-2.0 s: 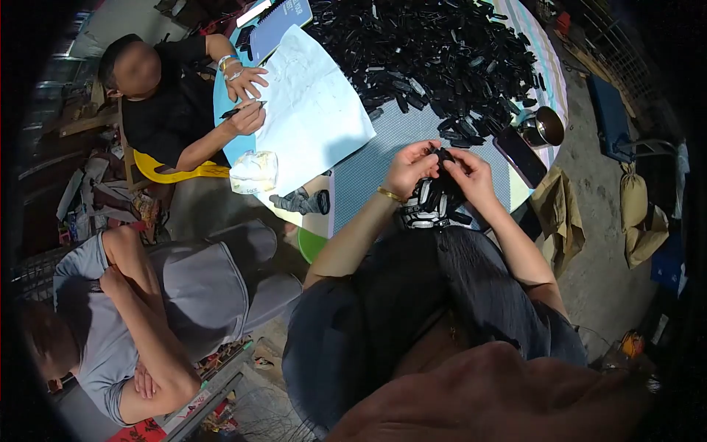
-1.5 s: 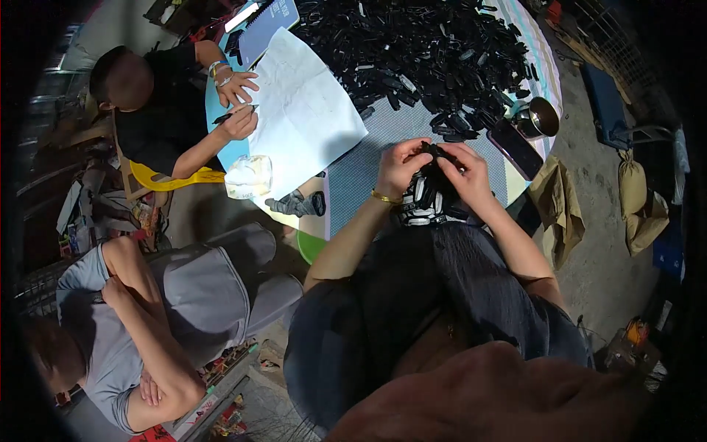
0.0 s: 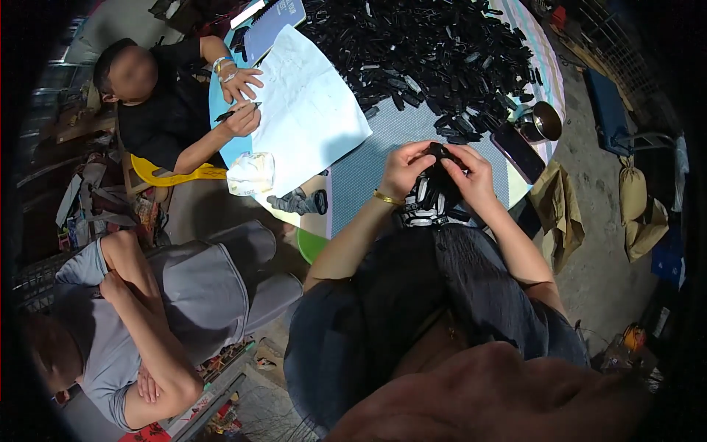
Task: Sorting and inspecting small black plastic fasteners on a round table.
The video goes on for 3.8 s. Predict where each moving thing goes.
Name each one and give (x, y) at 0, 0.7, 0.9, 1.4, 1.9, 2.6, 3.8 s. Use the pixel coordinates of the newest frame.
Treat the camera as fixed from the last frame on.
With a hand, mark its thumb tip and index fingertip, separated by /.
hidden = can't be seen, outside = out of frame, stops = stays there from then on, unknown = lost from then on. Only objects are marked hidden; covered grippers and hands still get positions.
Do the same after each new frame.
black plastic fastener: hidden hidden hidden hidden hidden (415, 128) (436, 154)
black plastic fastener: hidden hidden hidden hidden hidden (444, 75) (443, 158)
left hand: (430, 160)/(433, 143) (430, 154)/(435, 144) (428, 156)/(436, 148) (415, 146)/(414, 138) (403, 111)/(405, 103) (415, 132)/(418, 129) (425, 152)/(427, 139)
right hand: (445, 163)/(446, 149) (441, 165)/(446, 150) (437, 172)/(437, 158) (435, 149)/(437, 139) (436, 75)/(432, 64) (434, 80)/(435, 68) (432, 160)/(437, 147)

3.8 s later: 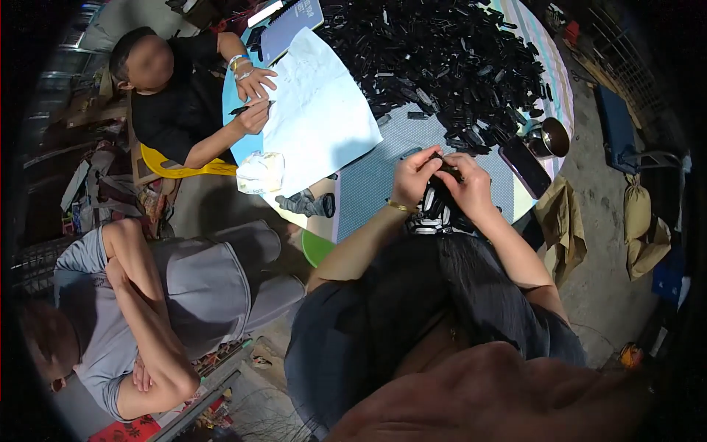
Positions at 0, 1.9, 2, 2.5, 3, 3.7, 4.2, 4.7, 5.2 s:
black plastic fastener: hidden (424, 127) (422, 136) (417, 145) (429, 138) (441, 152) (436, 162) hidden hidden
black plastic fastener: hidden hidden hidden hidden (438, 131) (448, 155) hidden hidden hidden
left hand: (434, 163)/(436, 149) (419, 134)/(416, 127) (417, 142)/(416, 137) (416, 152)/(416, 142) (427, 146)/(429, 134) (433, 152)/(438, 141) (429, 154)/(432, 146) (443, 150)/(436, 145) (442, 146)/(440, 141)
right hand: (440, 171)/(446, 158) (448, 119)/(448, 113) (445, 103)/(443, 96) (441, 86)/(439, 84) (448, 131)/(440, 126) (443, 158)/(444, 150) (438, 176)/(440, 164) (469, 127)/(469, 121) (456, 80)/(455, 75)

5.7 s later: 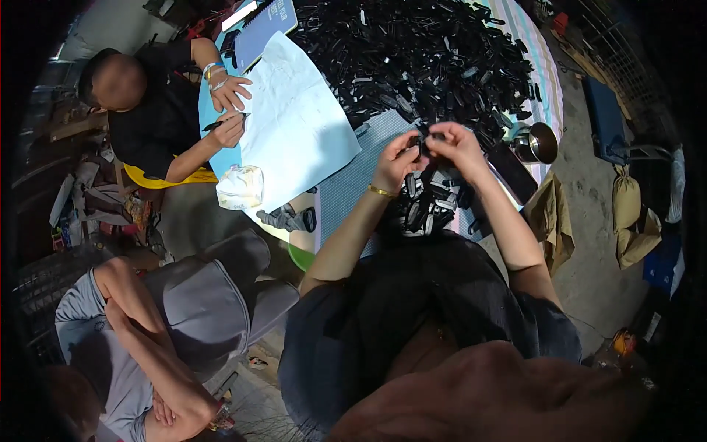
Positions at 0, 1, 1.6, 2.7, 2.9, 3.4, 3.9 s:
black plastic fastener: (415, 144) (431, 162) (434, 176) hidden hidden hidden hidden
black plastic fastener: hidden hidden hidden (429, 144) (427, 154) (431, 160) (436, 167)
left hand: (413, 151)/(415, 135) (421, 167)/(424, 154) (424, 174)/(430, 168) (424, 146)/(427, 140) (421, 149)/(430, 146) (422, 164)/(427, 148) (424, 162)/(429, 150)
right hand: (429, 141)/(428, 129) (434, 176)/(436, 164) (425, 187)/(426, 184) (453, 123)/(451, 116) (441, 153)/(440, 147) (440, 160)/(435, 160) (435, 170)/(439, 164)

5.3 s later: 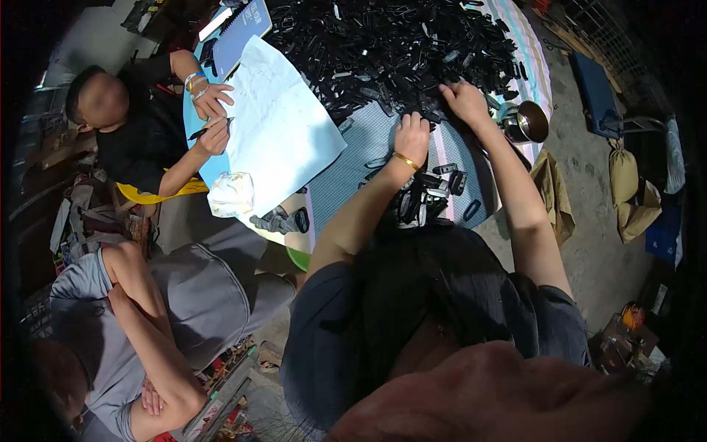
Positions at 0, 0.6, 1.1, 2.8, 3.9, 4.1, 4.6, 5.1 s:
black plastic fastener: hidden (417, 134) (420, 157) (419, 162) hidden hidden hidden hidden
black plastic fastener: hidden hidden hidden hidden (405, 115) (400, 127) (409, 137) (414, 149)
black plastic fastener: hidden hidden hidden hidden (454, 55) (458, 56) (421, 139) (430, 150)
left hand: (425, 135)/(422, 128) (413, 139)/(413, 126) (408, 149)/(412, 137) (406, 160)/(415, 153) (407, 119)/(405, 113) (402, 130)/(405, 127) (408, 138)/(412, 131) (413, 160)/(414, 140)
right hand: (444, 90)/(448, 91) (443, 97)/(450, 89) (430, 155)/(425, 151) (415, 175)/(415, 167) (447, 70)/(449, 69) (454, 71)/(455, 69) (425, 148)/(423, 135) (428, 162)/(432, 148)

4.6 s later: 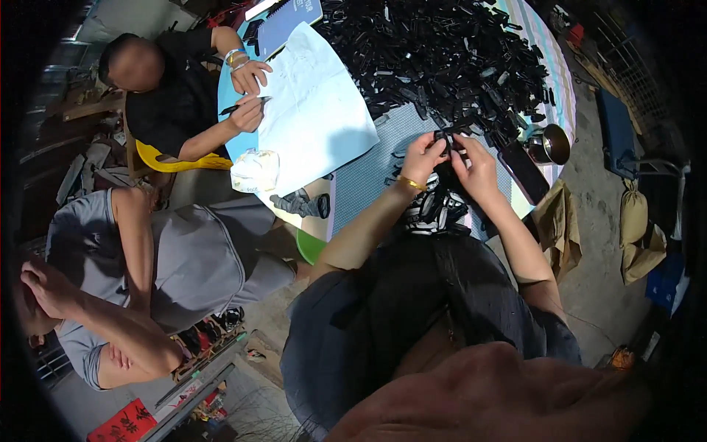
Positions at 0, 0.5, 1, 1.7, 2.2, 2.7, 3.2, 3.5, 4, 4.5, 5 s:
black plastic fastener: (441, 140) (444, 152) (452, 162) (435, 170) hidden hidden hidden hidden hidden hidden hidden
black plastic fastener: (453, 143) (460, 154) (461, 170) hidden hidden hidden hidden hidden hidden hidden hidden
black plastic fastener: hidden hidden hidden hidden hidden (444, 140) (449, 147) (450, 154) (451, 166) hidden hidden
black plastic fastener: hidden hidden hidden hidden hidden (477, 107) (458, 151) (459, 163) hidden hidden hidden
left hand: (440, 141)/(444, 135) (442, 162)/(445, 144) (444, 166)/(446, 151) (431, 166)/(434, 159) (456, 142)/(455, 133) (441, 137)/(442, 133) (443, 155)/(445, 138) (443, 156)/(444, 141) (443, 160)/(450, 157) (459, 154)/(458, 147) (456, 139)/(455, 135)
right hand: (455, 152)/(455, 139) (456, 166)/(461, 153) (453, 172)/(456, 159) (445, 178)/(445, 170) (476, 83)/(476, 81) (468, 110)/(473, 93) (452, 157)/(456, 144) (448, 163)/(455, 155) (443, 177)/(445, 176) (491, 89)/(489, 75) (477, 76)/(475, 71)

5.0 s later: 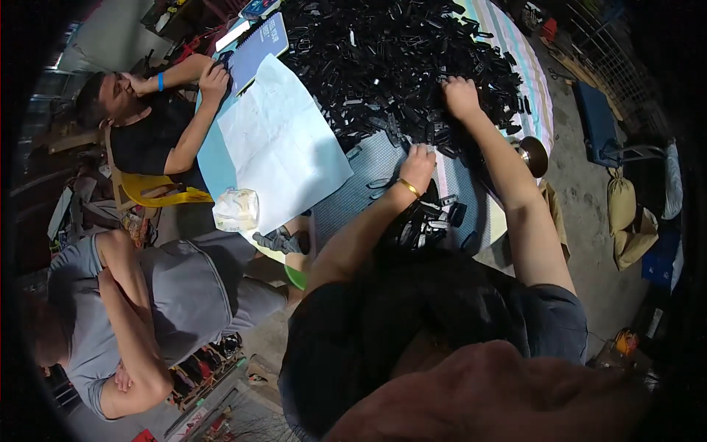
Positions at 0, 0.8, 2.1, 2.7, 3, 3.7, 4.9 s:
black plastic fastener: hidden (425, 178) (426, 201) hidden hidden hidden hidden
black plastic fastener: hidden hidden hidden (396, 134) (391, 137) (408, 166) (427, 189)
left hand: (430, 162)/(429, 157) (409, 176)/(416, 165) (416, 198)/(423, 191) (405, 156)/(411, 147) (403, 160)/(405, 155) (408, 171)/(413, 161) (415, 186)/(419, 174)
right hand: (448, 93)/(446, 87) (432, 183)/(430, 169) (427, 212)/(428, 197) (448, 143)/(453, 135) (439, 104)/(435, 98) (449, 101)/(444, 89) (419, 197)/(424, 185)

